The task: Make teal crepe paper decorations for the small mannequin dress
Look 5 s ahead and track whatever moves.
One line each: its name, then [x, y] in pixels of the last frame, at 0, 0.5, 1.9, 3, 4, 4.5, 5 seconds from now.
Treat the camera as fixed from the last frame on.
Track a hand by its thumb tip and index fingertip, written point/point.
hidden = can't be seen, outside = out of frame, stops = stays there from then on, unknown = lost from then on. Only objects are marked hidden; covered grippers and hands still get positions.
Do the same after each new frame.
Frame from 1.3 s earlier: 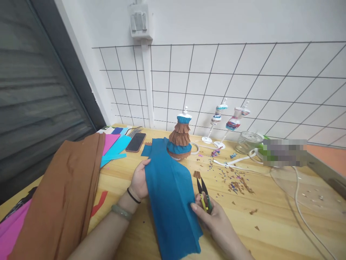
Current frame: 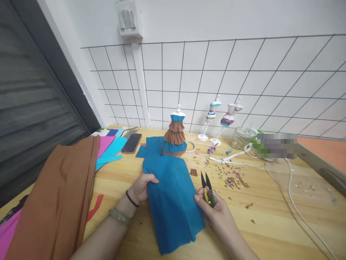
black and yellow thread snips: [208, 191] [211, 189] [194, 206] [193, 200] [195, 199] stops
left hand: [159, 182]/[169, 173] [156, 178]/[167, 173] [156, 179]/[169, 171] [159, 179]/[172, 166] [163, 181]/[174, 174] stops
right hand: [195, 194]/[199, 197] [202, 188]/[201, 198] [192, 198]/[195, 225] [191, 197]/[198, 218] [195, 195]/[182, 204] stops

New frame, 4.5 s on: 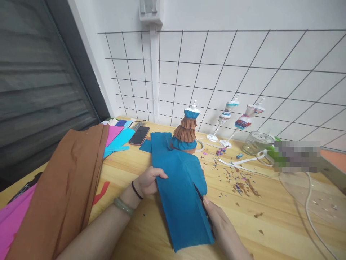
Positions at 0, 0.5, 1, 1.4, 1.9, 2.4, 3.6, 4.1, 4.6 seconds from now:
left hand: [169, 177]/[181, 171] [170, 177]/[182, 170] [169, 178]/[182, 171] [170, 177]/[182, 169] [169, 177]/[183, 169] [169, 176]/[182, 169] [176, 186]/[187, 177] stops

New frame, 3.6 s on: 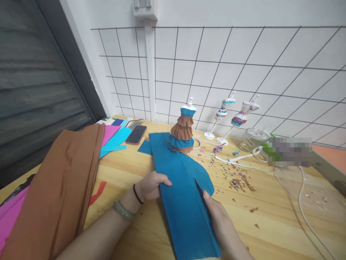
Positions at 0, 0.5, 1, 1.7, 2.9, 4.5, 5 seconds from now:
right hand: [201, 190]/[188, 198] [201, 189]/[187, 197] [201, 190]/[188, 194] [201, 191]/[190, 202] [192, 202]/[194, 210] [203, 191]/[196, 205] [203, 192]/[204, 214]

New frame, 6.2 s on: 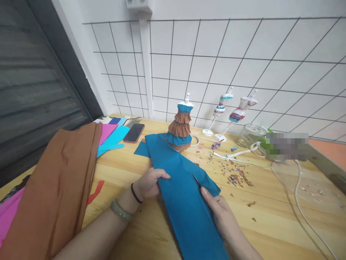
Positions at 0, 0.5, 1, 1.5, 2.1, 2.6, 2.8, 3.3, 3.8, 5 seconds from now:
large teal crepe paper sheet: [184, 195] [184, 195] [184, 194] [180, 194] [176, 186] [183, 192] [184, 194] [184, 193] [184, 193] [187, 194]
black and yellow thread snips: [200, 187] [199, 187] [198, 186] [197, 194] [211, 195] [209, 200] [207, 200] [206, 197] [204, 191] [203, 187]
left hand: [171, 176]/[179, 173] [172, 177]/[181, 173] [170, 174]/[179, 170] [164, 164]/[174, 163] [156, 157]/[167, 155] [166, 166]/[176, 164] [167, 167]/[178, 167] [169, 169]/[179, 168] [170, 169]/[176, 169] [173, 172]/[179, 170]
right hand: [199, 189]/[208, 215] [198, 188]/[202, 212] [197, 192]/[191, 199] [193, 199]/[186, 203] [216, 195]/[212, 203] [210, 190]/[201, 206] [207, 189]/[202, 207] [206, 188]/[197, 196] [204, 189]/[195, 185] [204, 188]/[196, 187]

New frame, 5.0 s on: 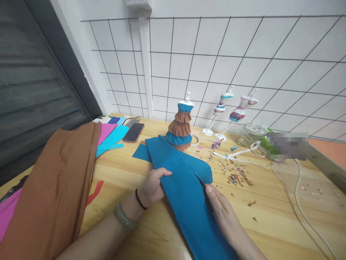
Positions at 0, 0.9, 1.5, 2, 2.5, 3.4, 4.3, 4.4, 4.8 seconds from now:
black and yellow thread snips: [204, 186] [203, 185] [204, 187] [203, 186] [205, 184] [205, 184] [204, 191] stops
left hand: [174, 172]/[179, 170] [173, 172]/[177, 172] [173, 172]/[173, 174] [174, 174]/[177, 175] [173, 186]/[178, 180] [177, 189]/[178, 183] [174, 170]/[181, 171] [169, 163]/[178, 164] [160, 158]/[170, 156]
right hand: [204, 188]/[196, 186] [204, 187]/[200, 197] [205, 187]/[196, 190] [207, 187]/[198, 184] [208, 186]/[200, 184] [206, 186]/[199, 193] [194, 198]/[196, 204] [194, 199]/[193, 205] [196, 198]/[190, 200]

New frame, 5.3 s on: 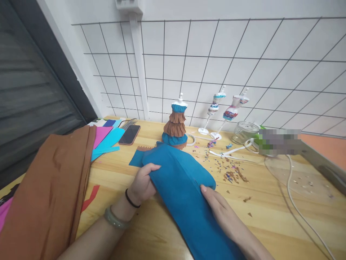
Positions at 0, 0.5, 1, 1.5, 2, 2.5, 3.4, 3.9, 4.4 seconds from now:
black and yellow thread snips: [202, 191] [202, 190] [205, 190] [203, 191] [198, 189] [200, 188] [201, 186] [200, 185] [199, 184]
left hand: [161, 165]/[171, 165] [155, 161]/[168, 157] [159, 165]/[174, 163] [159, 167]/[172, 167] [157, 164]/[172, 161] [161, 168]/[172, 167] [163, 169]/[174, 169] stops
right hand: [202, 188]/[194, 191] [205, 190]/[208, 211] [208, 185]/[196, 196] [206, 189]/[198, 197] [202, 188]/[192, 185] [204, 185]/[194, 186] [203, 188]/[195, 190] [202, 187]/[196, 195] [202, 187]/[195, 193]

